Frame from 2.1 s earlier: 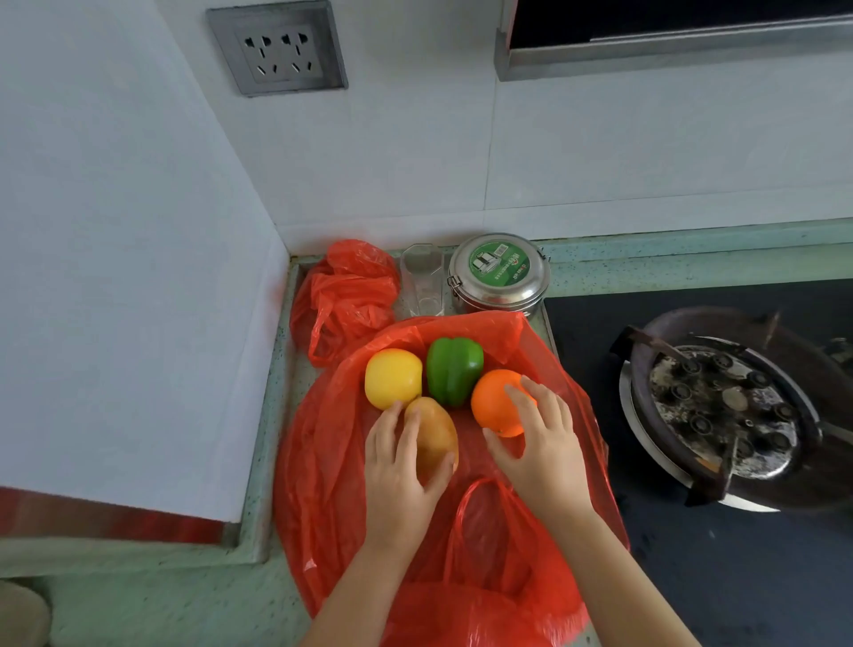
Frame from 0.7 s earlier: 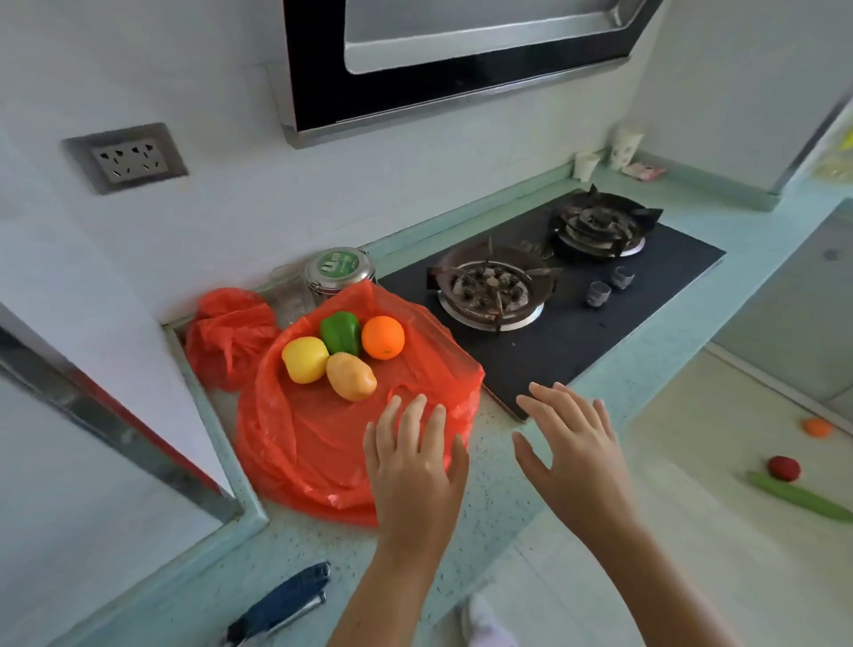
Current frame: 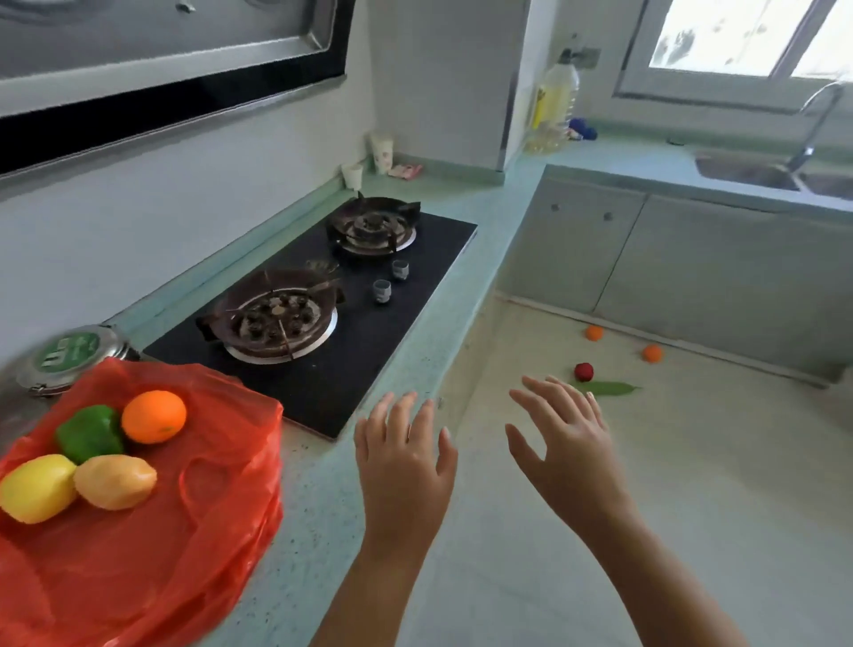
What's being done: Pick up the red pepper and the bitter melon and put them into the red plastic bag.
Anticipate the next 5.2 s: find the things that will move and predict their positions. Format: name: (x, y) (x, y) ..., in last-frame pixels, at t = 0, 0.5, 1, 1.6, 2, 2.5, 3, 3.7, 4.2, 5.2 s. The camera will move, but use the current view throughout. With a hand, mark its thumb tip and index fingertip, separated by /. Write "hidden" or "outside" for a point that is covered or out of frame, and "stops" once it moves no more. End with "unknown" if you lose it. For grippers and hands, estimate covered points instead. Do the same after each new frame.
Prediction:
red bell pepper: (584, 372) (584, 372) (584, 372) (584, 372) (584, 372) (584, 372) (584, 372) (584, 372) (586, 373) (590, 352)
left hand: (438, 427)/(426, 406) (683, 373)/(659, 358) (769, 334)/(749, 324) (730, 233)/(719, 230) (707, 232)/(698, 228) (671, 234)/(665, 228) (621, 296)/(615, 294) (594, 355)/(590, 352) (591, 375)/(589, 363) (594, 357)/(591, 341)
right hand: (511, 429)/(513, 395) (747, 383)/(747, 359) (835, 346)/(841, 328) (776, 235)/(778, 231) (745, 229)/(746, 227) (706, 239)/(707, 236) (646, 307)/(648, 303) (608, 373)/(606, 373) (607, 393)/(605, 385) (614, 378)/(613, 372)

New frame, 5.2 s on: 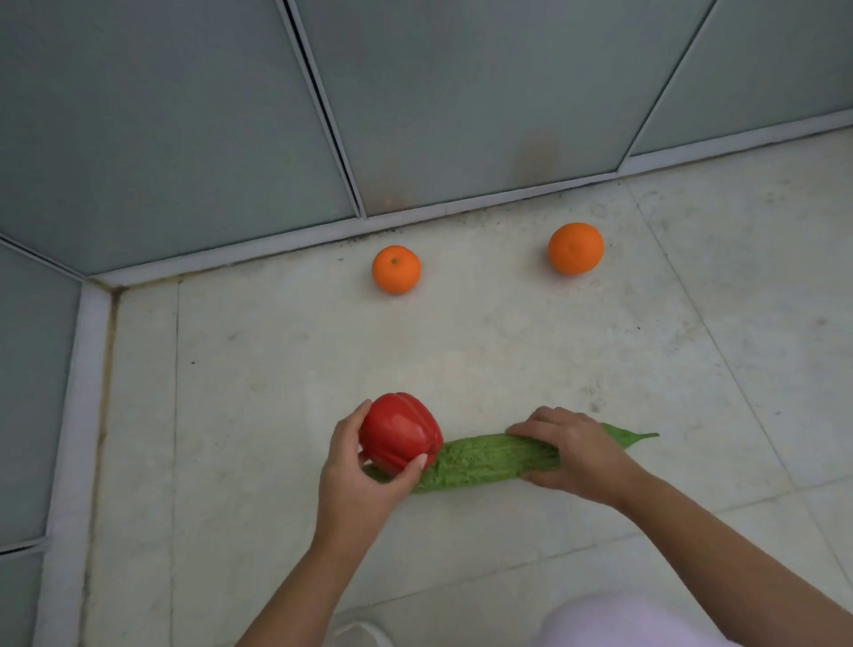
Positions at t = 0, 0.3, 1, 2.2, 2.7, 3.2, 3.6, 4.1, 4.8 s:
red bell pepper: (400, 432) (336, 378) hidden hidden hidden hidden hidden hidden hidden
green bitter melon: (496, 458) (492, 384) hidden hidden hidden hidden hidden hidden hidden
left hand: (424, 462)/(379, 401) (372, 417)/(301, 348) unknown
right hand: (523, 479)/(507, 434) (517, 411)/(509, 363) unknown

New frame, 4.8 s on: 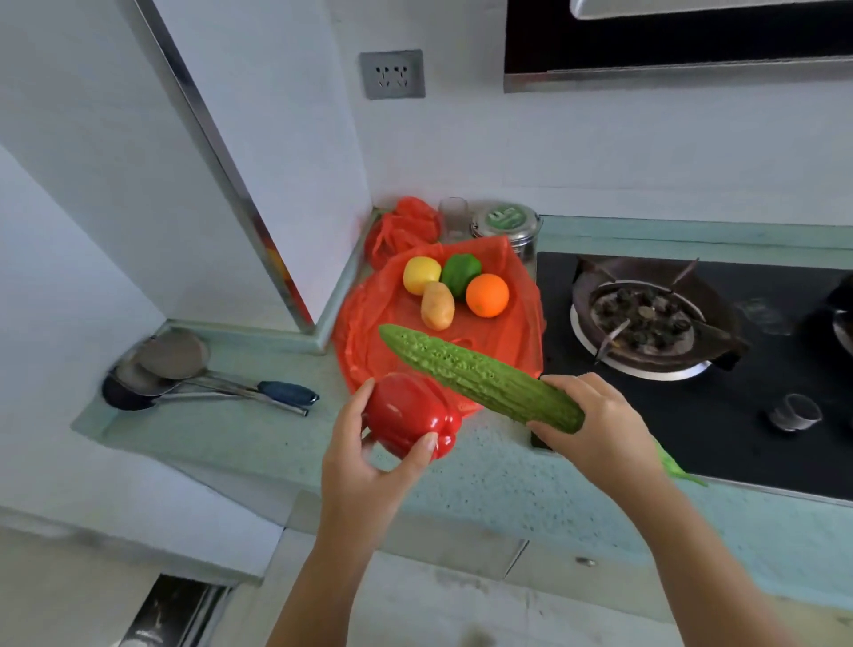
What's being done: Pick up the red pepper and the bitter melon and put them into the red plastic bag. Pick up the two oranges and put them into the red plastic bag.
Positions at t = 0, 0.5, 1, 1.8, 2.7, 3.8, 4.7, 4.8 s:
red bell pepper: (412, 415) (355, 331) (364, 292) (395, 292) (400, 284) hidden hidden hidden
green bitter melon: (504, 387) (461, 368) (448, 361) (436, 359) (458, 352) (458, 352) hidden hidden
left hand: (434, 444)/(382, 378) (376, 356)/(344, 311) (378, 309)/(361, 275) (406, 313)/(394, 275) (416, 302)/(415, 279) outside unknown
right hand: (531, 427)/(537, 384) (456, 373)/(460, 338) (455, 356)/(453, 329) (428, 330)/(445, 310) (437, 320)/(459, 311) outside unknown

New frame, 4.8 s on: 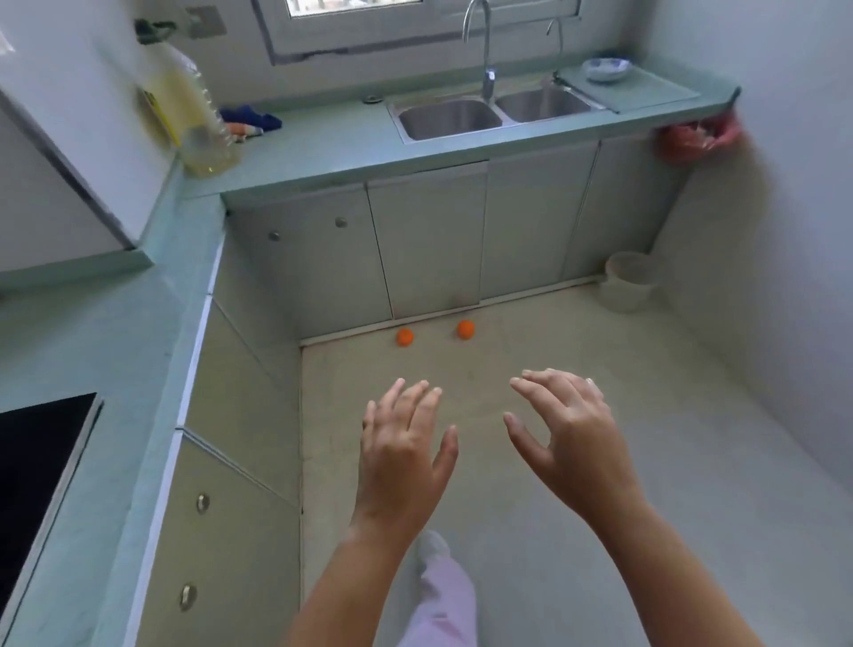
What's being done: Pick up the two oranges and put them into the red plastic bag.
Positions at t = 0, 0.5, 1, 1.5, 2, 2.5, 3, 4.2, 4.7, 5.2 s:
smaller orange: (404, 336) (404, 336) (404, 336) (404, 336) (404, 336) (404, 336) (406, 336) (412, 333) (430, 292) (439, 241)
larger orange: (465, 328) (465, 328) (465, 328) (465, 328) (465, 328) (465, 328) (463, 328) (468, 324) (476, 290) (484, 234)
left hand: (448, 427)/(436, 395) (413, 259)/(407, 249) (418, 207)/(413, 202) (420, 191)/(413, 191) (419, 261)/(415, 258) (419, 308)/(414, 307) (413, 334)/(407, 332) (419, 332)/(411, 320) (437, 294)/(433, 280) (448, 241)/(444, 226)
right hand: (512, 413)/(518, 386) (454, 241)/(461, 235) (456, 189)/(461, 189) (453, 176)/(456, 178) (450, 249)/(453, 250) (455, 301)/(458, 300) (456, 332)/(458, 323) (461, 326)/(465, 314) (468, 292)/(474, 279) (475, 234)/(482, 223)

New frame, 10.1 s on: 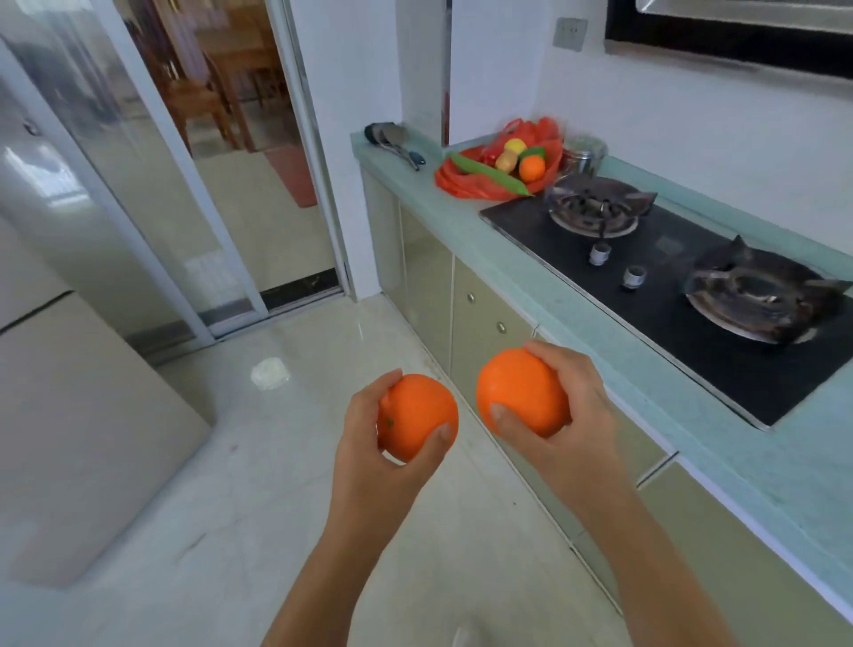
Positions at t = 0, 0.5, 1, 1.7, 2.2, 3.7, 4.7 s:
smaller orange: (417, 418) (421, 314) (337, 235) (329, 163) (383, 111) (465, 127) (477, 154)
larger orange: (524, 392) (500, 285) (388, 203) (365, 136) (416, 98) (492, 127) (517, 160)
left hand: (450, 433)/(407, 376) (447, 321)/(409, 284) (355, 241)/(327, 212) (341, 168)/(323, 147) (392, 113)/(384, 101) (468, 132)/(475, 119) (480, 159)/(487, 148)
right hand: (491, 415)/(523, 342) (479, 304)/(494, 253) (375, 214)/(389, 185) (356, 144)/(369, 126) (408, 106)/(420, 88) (484, 129)/(506, 119) (509, 157)/(532, 157)

